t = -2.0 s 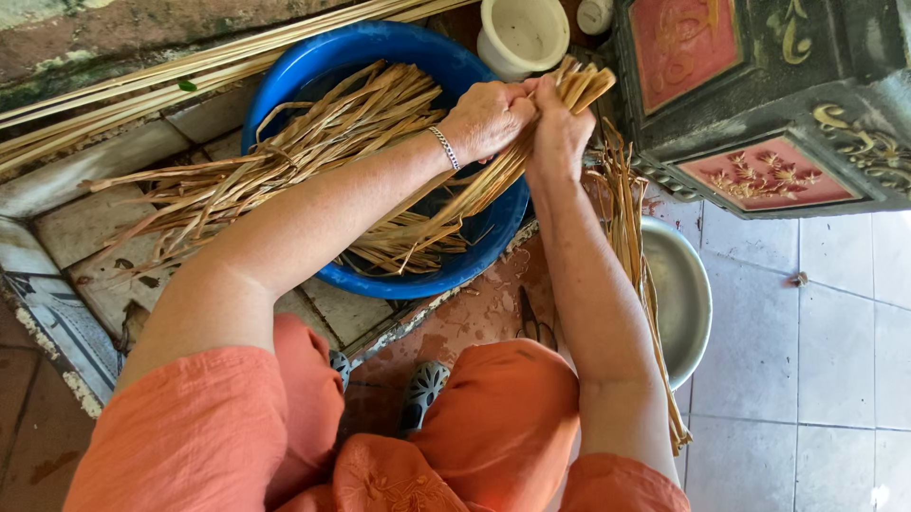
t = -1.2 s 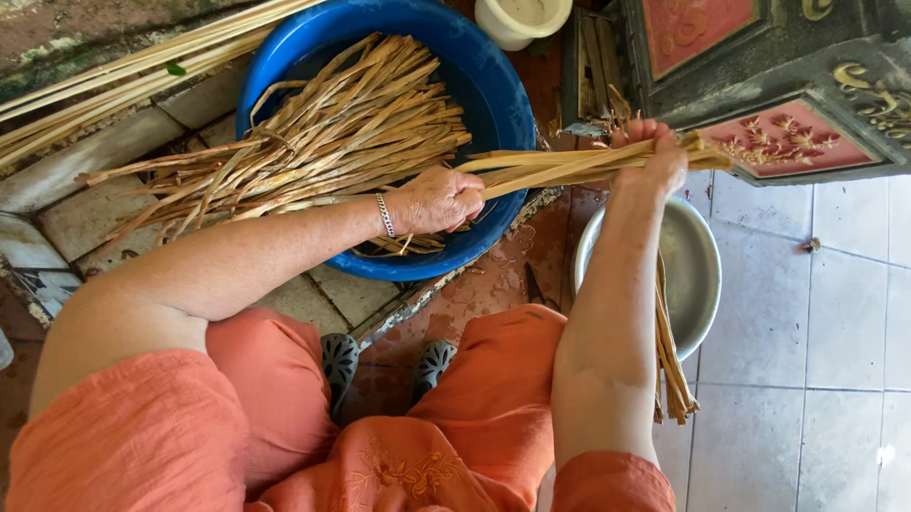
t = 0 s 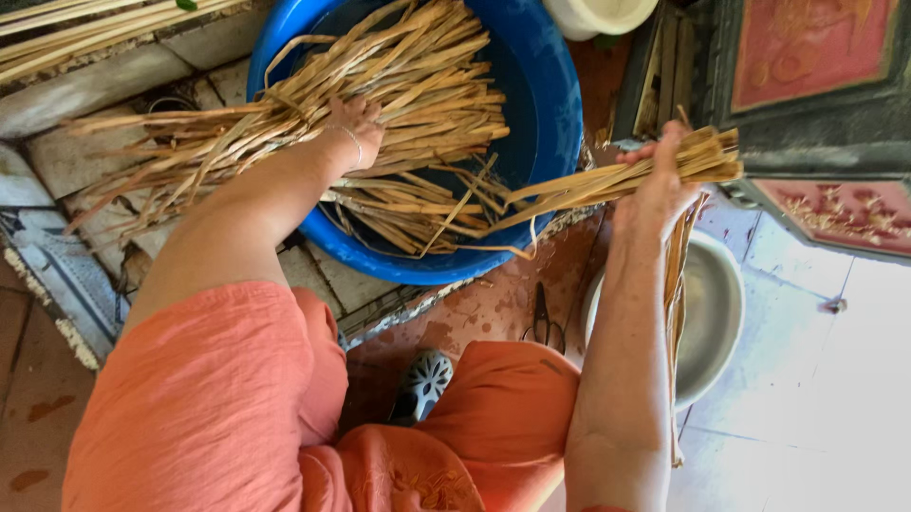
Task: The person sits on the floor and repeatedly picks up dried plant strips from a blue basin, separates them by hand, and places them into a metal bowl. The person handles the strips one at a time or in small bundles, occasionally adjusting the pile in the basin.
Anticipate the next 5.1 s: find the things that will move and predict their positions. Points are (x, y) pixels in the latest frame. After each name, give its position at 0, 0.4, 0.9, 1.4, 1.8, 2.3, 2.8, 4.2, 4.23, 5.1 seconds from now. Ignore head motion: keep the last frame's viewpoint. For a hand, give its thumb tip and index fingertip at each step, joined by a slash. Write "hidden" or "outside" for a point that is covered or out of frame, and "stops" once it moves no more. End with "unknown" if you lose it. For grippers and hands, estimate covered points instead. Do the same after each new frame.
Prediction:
thick bundle of dried plant strips: (605, 183) (565, 190) (565, 179) (556, 189) (571, 178) (615, 216) (637, 227) (463, 100) (438, 95) (298, 197)
left hand: (365, 150)/(377, 133) (371, 129)/(374, 114) (492, 141)/(492, 150) (559, 129)/(564, 134) (573, 172)/(555, 175) (523, 234)/(506, 236) (458, 229)/(444, 228) (495, 132)/(467, 116) (489, 131)/(461, 113) (402, 202)/(409, 195)
right hand: (672, 135)/(671, 130) (603, 121)/(594, 128) (620, 109)/(608, 103) (583, 120)/(570, 107) (649, 120)/(630, 116) (716, 181)/(703, 172) (738, 223)/(731, 224) (773, 125)/(715, 117) (755, 127)/(710, 122) (424, 239)/(424, 219)

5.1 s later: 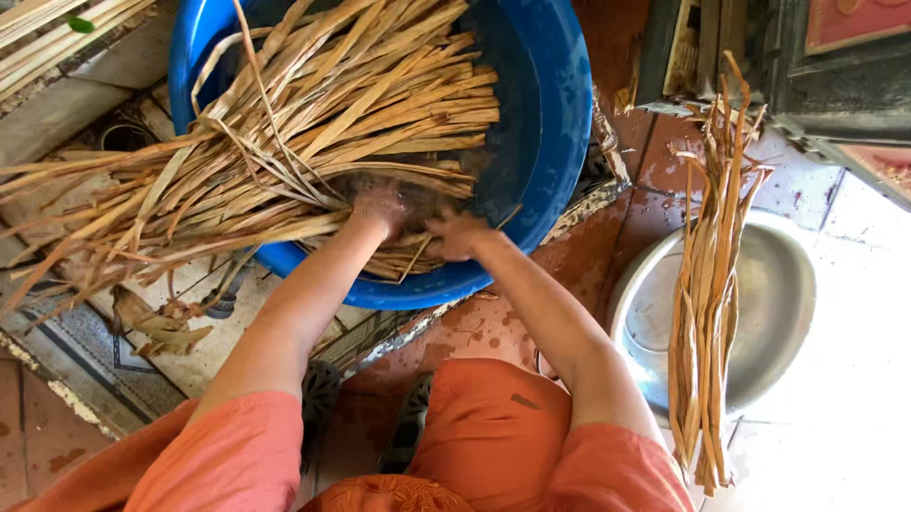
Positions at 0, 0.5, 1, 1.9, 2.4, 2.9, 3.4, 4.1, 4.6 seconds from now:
thick bundle of dried plant strips: (278, 225) (377, 220) (501, 234) (551, 257) (705, 338) (736, 284) (763, 322) (779, 325) (777, 352)
large loose pile of dried plant strips: (306, 121) (306, 121) (306, 121) (306, 121) (306, 121) (306, 121) (358, 99) (354, 129) (310, 154)
left hand: (398, 207)/(405, 197) (438, 208)/(428, 187) (505, 247)/(491, 176) (524, 254)/(531, 228) (521, 220)/(535, 210) (556, 273)/(587, 249) (296, 194)/(314, 168) (322, 211)/(309, 198) (473, 214)/(469, 185)
right hand: (428, 249)/(426, 223) (525, 167)/(485, 163) (545, 167)/(523, 144) (533, 218)/(527, 206) (803, 376)/(787, 366) (767, 428)/(745, 412) (766, 434)/(725, 431) (704, 353)/(714, 353) (546, 271)/(546, 259)

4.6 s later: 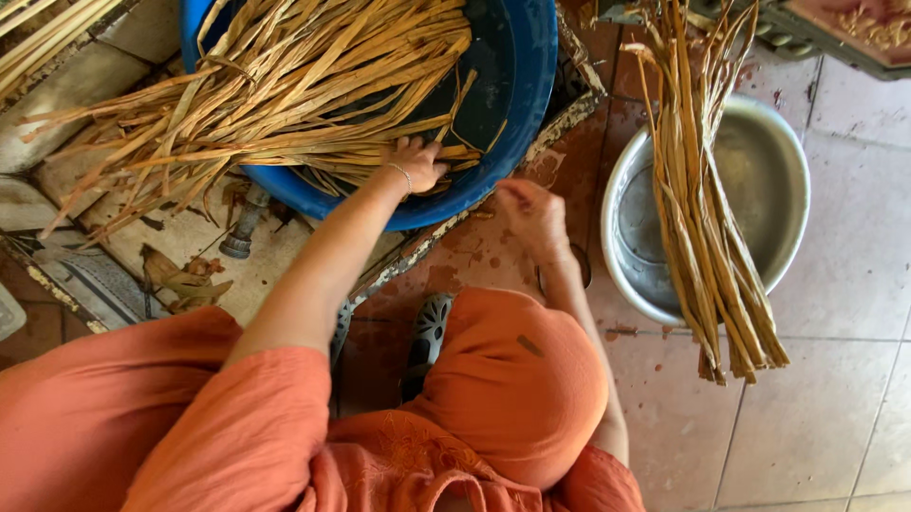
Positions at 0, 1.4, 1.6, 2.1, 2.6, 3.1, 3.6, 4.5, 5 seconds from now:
thin bundle of dried plant strips: hidden (532, 187) (553, 197) (568, 199) (502, 225) (475, 196) (518, 201) (575, 196) (584, 185)
left hand: (442, 168)/(439, 145) (520, 200)/(518, 202) (519, 217)/(508, 226) (437, 213)/(430, 221) (422, 176)/(430, 169) (502, 162)/(494, 166) (557, 189)/(541, 194) (482, 221)/(466, 233) (393, 194)/(401, 174)
right hand: (500, 194)/(500, 184) (583, 148)/(575, 148) (637, 141)/(639, 139) (780, 153)/(771, 160) (598, 152)/(594, 157) (523, 148)/(511, 135) (591, 155)/(580, 154) (743, 170)/(743, 157) (760, 149)/(746, 146)

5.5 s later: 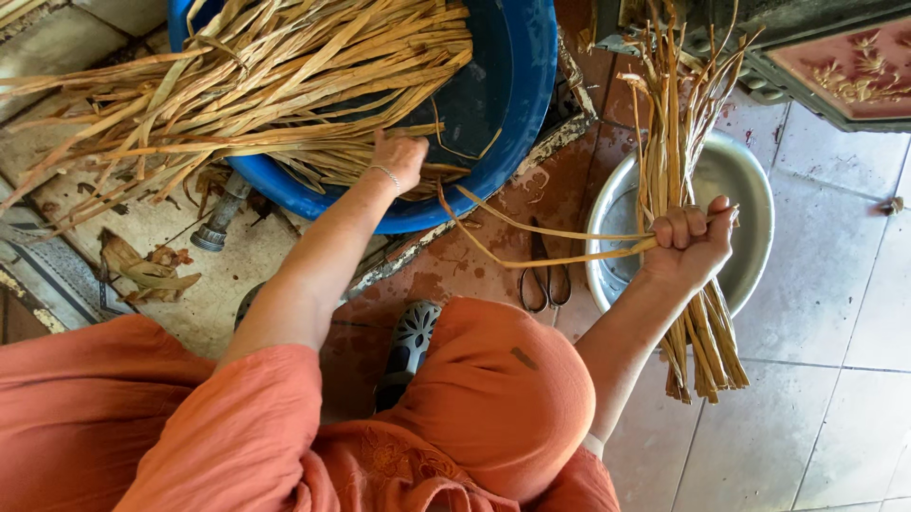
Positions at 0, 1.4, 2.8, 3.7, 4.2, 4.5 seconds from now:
thin bundle of dried plant strips: (569, 247) (499, 208) (560, 200) (508, 223) (489, 200) (489, 204)
left hand: (411, 169)/(422, 153) (535, 157)/(531, 158) (451, 225)/(439, 226) (423, 145)/(426, 151) (497, 161)/(495, 153) (525, 157)/(529, 154)
right hand: (732, 210)/(717, 204) (553, 152)/(536, 137) (709, 189)/(716, 176) (582, 146)/(570, 147) (536, 135)/(524, 127) (551, 141)/(538, 138)

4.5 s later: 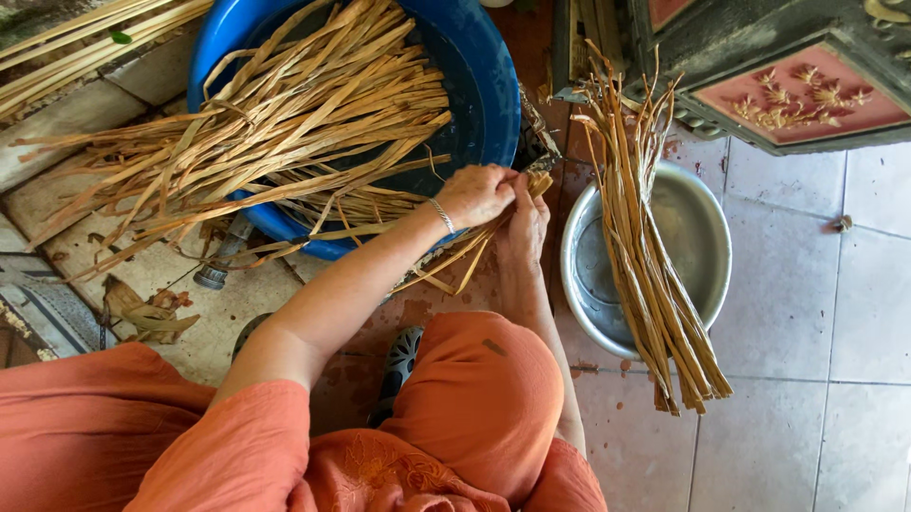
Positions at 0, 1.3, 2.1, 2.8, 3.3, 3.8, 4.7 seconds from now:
thin bundle of dried plant strips: (477, 232) (551, 227) (619, 211) (649, 207) (622, 193) (570, 196) (473, 217)
left hand: (507, 187)/(510, 185) (470, 261)/(458, 267) (369, 203)/(362, 219) (293, 149)/(302, 154) (357, 194)/(355, 195) (318, 175)/(320, 173) (461, 199)/(462, 200)
right hand: (529, 172)/(517, 170) (673, 205)/(671, 201) (771, 219)/(762, 211) (816, 238)/(801, 231) (766, 223)/(752, 199) (668, 181)/(654, 167) (494, 166)/(490, 161)

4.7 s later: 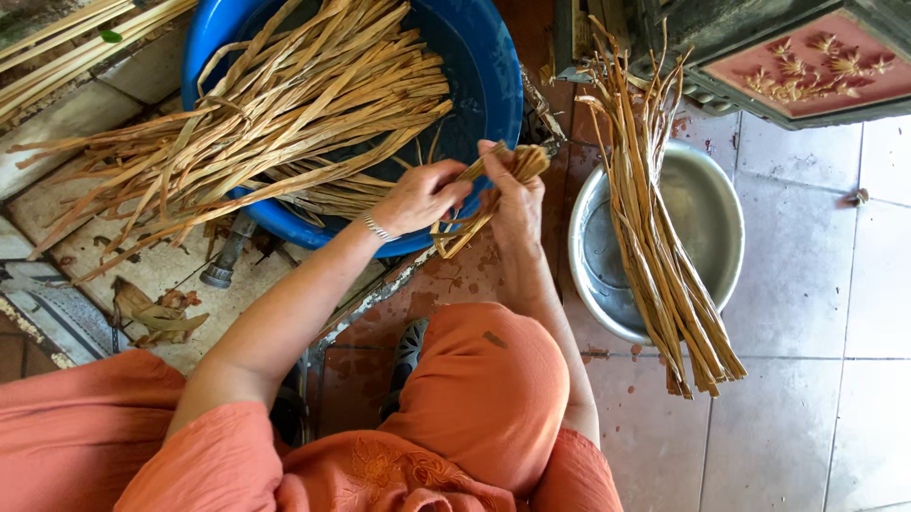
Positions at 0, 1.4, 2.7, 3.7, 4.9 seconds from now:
thin bundle of dried plant strips: (477, 206) (555, 193) (539, 182) (527, 181) (646, 159)
left hand: (463, 189)/(465, 189) (481, 253)/(468, 256) (400, 201)/(404, 194) (518, 189)/(507, 196) (374, 172)/(377, 148)
right hand: (496, 154)/(493, 148) (659, 172)/(653, 167) (622, 150)/(610, 139) (557, 152)/(536, 152) (787, 157)/(771, 145)

